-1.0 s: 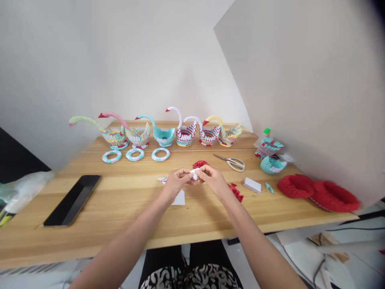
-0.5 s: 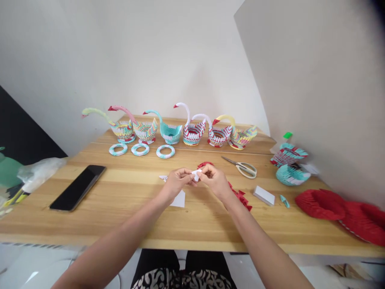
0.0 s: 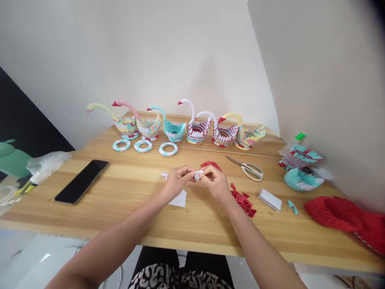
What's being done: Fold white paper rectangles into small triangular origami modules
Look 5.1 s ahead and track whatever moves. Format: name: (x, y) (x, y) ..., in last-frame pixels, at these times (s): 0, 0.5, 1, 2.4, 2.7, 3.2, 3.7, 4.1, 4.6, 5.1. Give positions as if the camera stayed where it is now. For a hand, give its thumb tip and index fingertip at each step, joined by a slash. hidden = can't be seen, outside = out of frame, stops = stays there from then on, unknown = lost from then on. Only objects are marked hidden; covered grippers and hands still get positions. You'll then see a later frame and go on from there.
left hand: (197, 172)/(196, 176) (195, 170)/(194, 176) (195, 169)/(195, 178) (194, 169)/(191, 177) (197, 171)/(192, 180) (199, 174)/(194, 180) (197, 176)/(198, 181) (199, 180)/(199, 183) (199, 179)/(198, 186) (202, 182)/(203, 185)
right hand: (199, 174)/(203, 177) (196, 173)/(197, 175) (201, 174)/(198, 174) (206, 178)/(203, 170) (205, 179)/(199, 179) (208, 181)/(199, 182) (204, 176)/(202, 179) (201, 179)/(201, 178) (202, 177)/(202, 179) (204, 176)/(207, 183)

